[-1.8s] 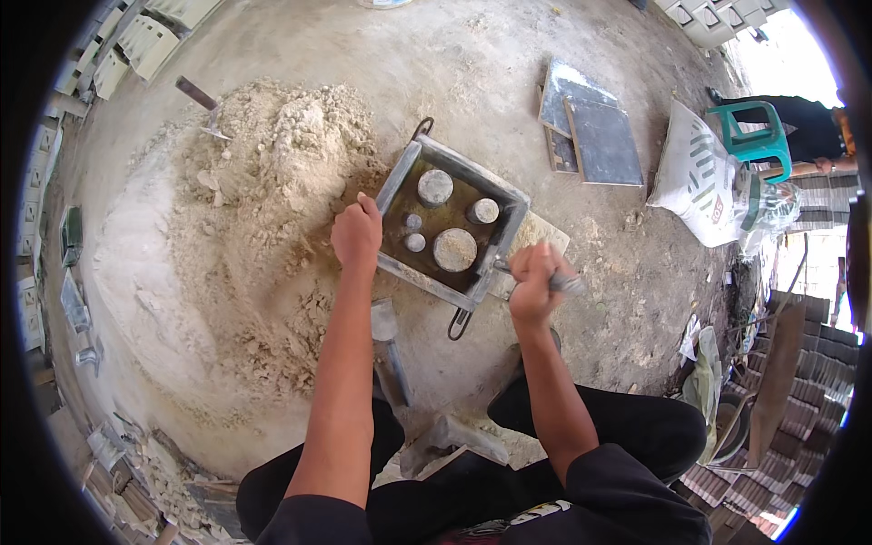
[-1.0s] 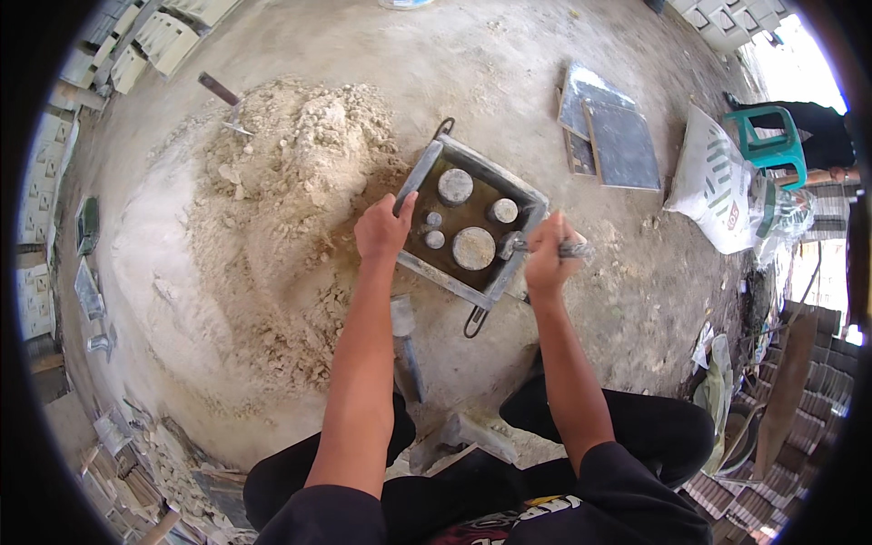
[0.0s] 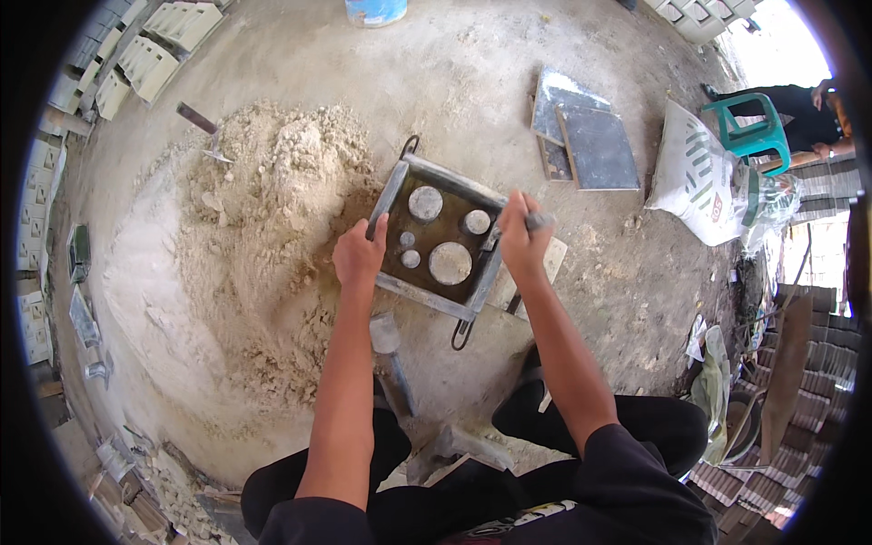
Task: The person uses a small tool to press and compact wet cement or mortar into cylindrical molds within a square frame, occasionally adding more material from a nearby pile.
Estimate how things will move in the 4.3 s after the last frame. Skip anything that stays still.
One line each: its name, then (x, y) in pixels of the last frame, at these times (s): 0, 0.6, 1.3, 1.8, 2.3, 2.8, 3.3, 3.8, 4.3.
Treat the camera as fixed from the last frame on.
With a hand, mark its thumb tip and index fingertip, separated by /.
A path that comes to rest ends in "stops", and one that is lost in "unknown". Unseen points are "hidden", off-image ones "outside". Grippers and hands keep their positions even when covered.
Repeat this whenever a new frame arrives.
metal hand tamper: (515, 229) (517, 196) (523, 203) (528, 213) (515, 229) (513, 249) (488, 289) (520, 261) (563, 183)
right hand: (514, 193)/(509, 222) (512, 159)/(513, 190) (516, 163)/(515, 193) (521, 176)/(515, 206) (512, 188)/(507, 221) (516, 209)/(509, 243) (480, 254)/(480, 286) (539, 223)/(530, 255) (589, 131)/(567, 162)

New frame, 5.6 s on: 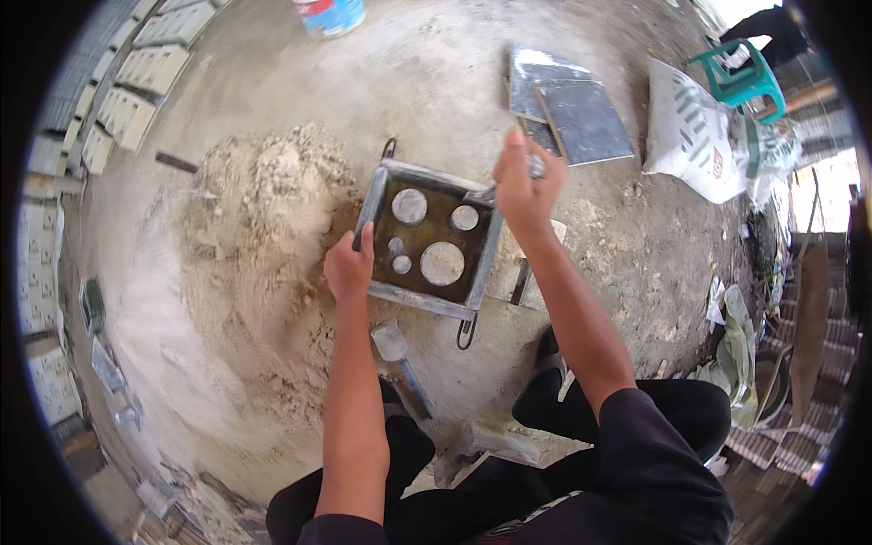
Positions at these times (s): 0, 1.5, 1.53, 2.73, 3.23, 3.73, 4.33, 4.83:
metal hand tamper: (507, 183) (395, 133) (397, 121) (421, 128) (471, 182) (439, 188) (459, 173) (435, 138)
right hand: (510, 133)/(507, 172) (371, 88)/(387, 127) (373, 82)/(388, 121) (392, 92)/(411, 134) (446, 147)/(468, 188) (413, 167)/(436, 191) (440, 137)/(458, 172) (420, 98)/(430, 135)

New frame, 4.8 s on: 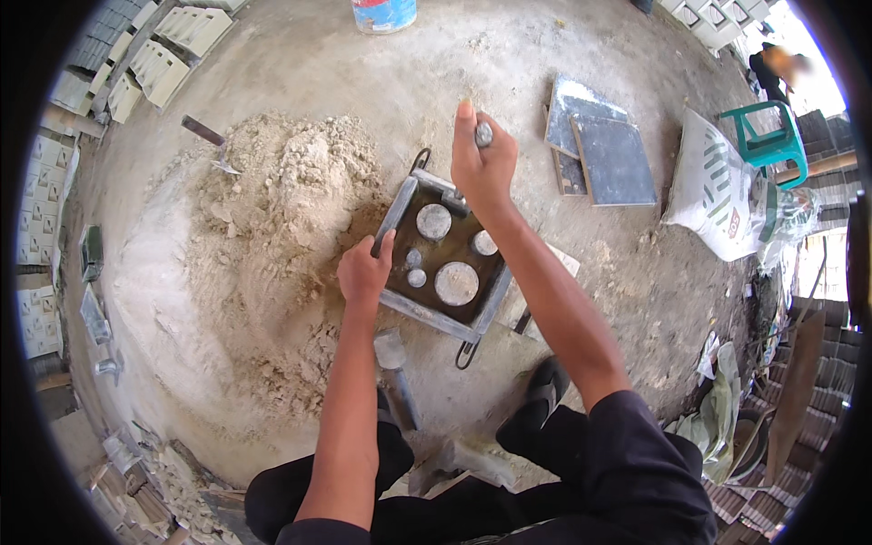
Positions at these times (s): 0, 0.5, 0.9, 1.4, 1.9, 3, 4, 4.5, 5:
metal hand tamper: (471, 163) (439, 152) (440, 159) (464, 170) (510, 183) (485, 188) (439, 169) (437, 186) (414, 182)
left hand: (393, 237)/(375, 255) (395, 236)/(378, 254) (392, 236)/(374, 252) (392, 236)/(375, 254) (392, 234)/(376, 252) (395, 234)/(381, 250) (396, 233)/(375, 248) (360, 228)/(369, 243) (359, 231)/(366, 247)
right hand: (464, 121)/(467, 159) (419, 105)/(435, 144) (416, 112)/(432, 151) (444, 119)/(454, 160) (510, 131)/(504, 173) (481, 136)/(477, 179) (426, 128)/(440, 168) (411, 143)/(434, 180) (376, 150)/(396, 179)

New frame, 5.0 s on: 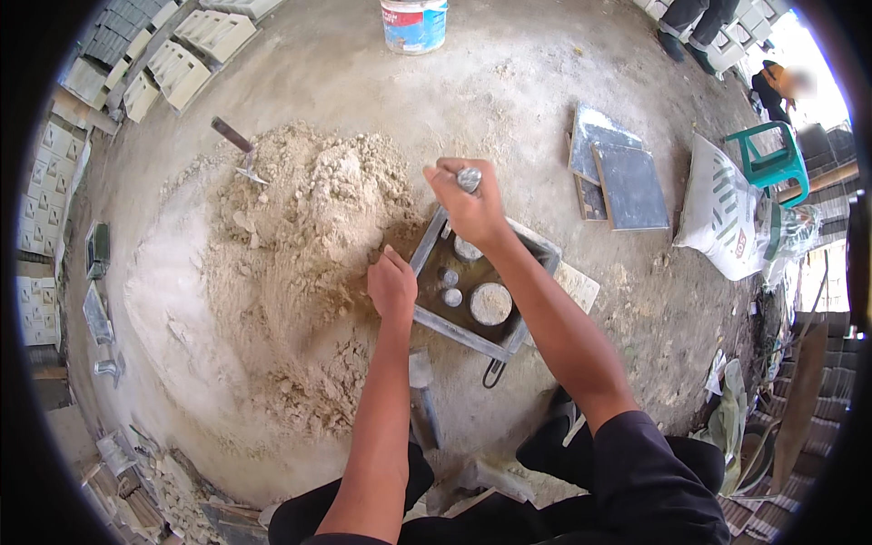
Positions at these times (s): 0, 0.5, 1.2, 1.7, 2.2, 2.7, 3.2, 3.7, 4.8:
metal hand tamper: (459, 200) (458, 216) (445, 254) (433, 271) (449, 267) (440, 268) (432, 282) (436, 287) (451, 298)
left hand: (389, 248)/(393, 264) (377, 261)/(393, 269) (376, 274)/(391, 278) stops
right hand: (424, 168)/(441, 196) (435, 177)/(441, 208) (427, 221)/(433, 235) (418, 225)/(433, 261) (428, 240)/(442, 259) (420, 259)/(447, 271) (404, 279)/(433, 291) (388, 294)/(425, 296) (419, 307)/(458, 306)

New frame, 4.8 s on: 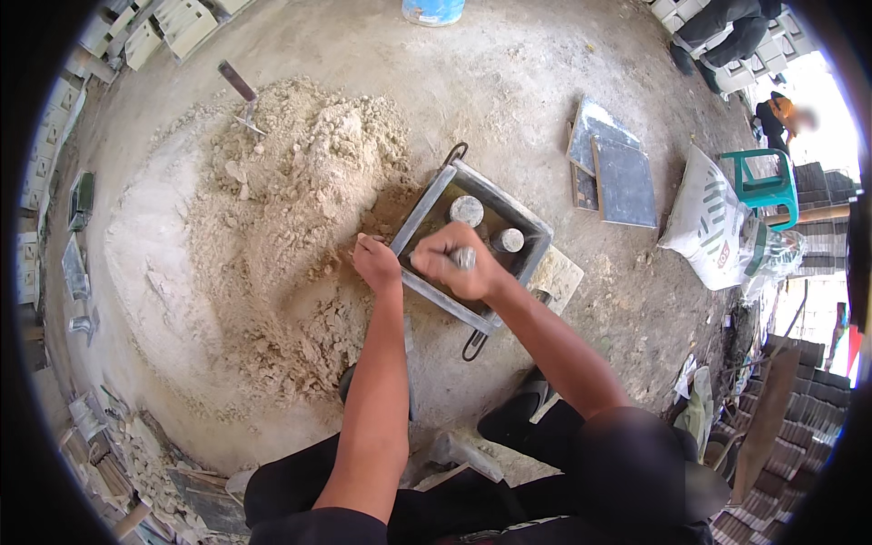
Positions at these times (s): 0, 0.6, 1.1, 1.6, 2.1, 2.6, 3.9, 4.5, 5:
metal hand tamper: (447, 259) (468, 281) (492, 299) (498, 298) (486, 254) (469, 213) (467, 239) (438, 231) (503, 239)
left hand: (360, 233)/(380, 240) (381, 217)/(378, 229) (443, 243)/(440, 228) (440, 230)/(427, 217) (442, 233)/(429, 225) (436, 224)/(427, 211) (432, 218)/(420, 196) (380, 220)/(378, 227) (382, 223)/(379, 229)
right hand: (415, 265)/(452, 269) (451, 266)/(470, 294) (478, 277)/(490, 300) (503, 270)/(486, 293) (504, 209)/(482, 245) (462, 165)/(465, 206) (455, 234)/(477, 247) (422, 218)/(438, 237) (493, 218)/(504, 243)

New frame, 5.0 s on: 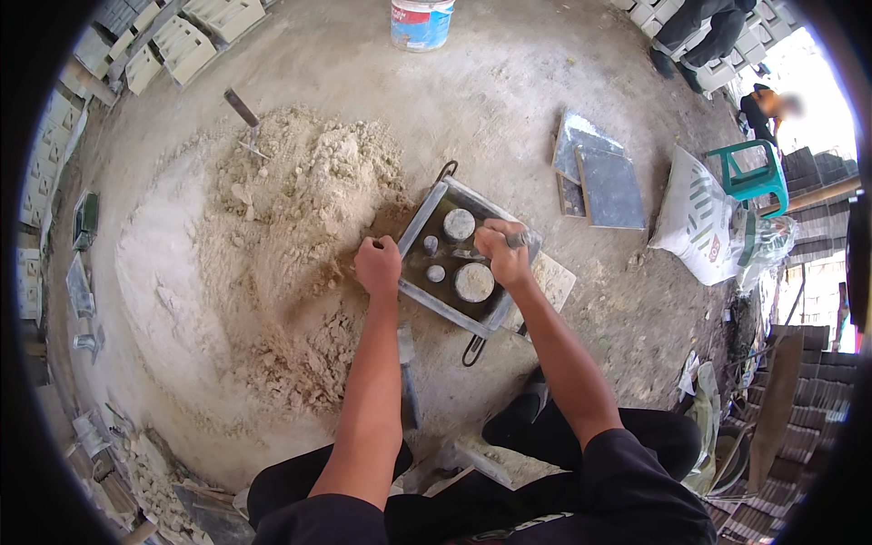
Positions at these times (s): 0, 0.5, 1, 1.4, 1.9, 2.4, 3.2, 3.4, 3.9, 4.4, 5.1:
metal hand tamper: (490, 247) (503, 242) (522, 257) (512, 233) (511, 225) (504, 233) (513, 240) (520, 253) (537, 259) (534, 239) (536, 254)
left hand: (380, 241)/(378, 247) (377, 242)/(375, 249) (412, 238)/(394, 241) (402, 227)/(391, 241) (403, 229)/(385, 240) (402, 228)/(386, 243) (408, 228)/(385, 243) (405, 226)/(384, 243) (403, 228)/(382, 245) (401, 227)/(381, 247) (414, 233)/(387, 253)
right hand: (480, 228)/(492, 250) (500, 209)/(502, 237) (523, 223)/(519, 253) (519, 195)/(512, 224) (514, 182)/(506, 217) (513, 188)/(499, 224) (499, 211)/(500, 243) (510, 222)/(514, 252) (542, 220)/(526, 249) (547, 199)/(534, 229) (545, 212)/(533, 241)

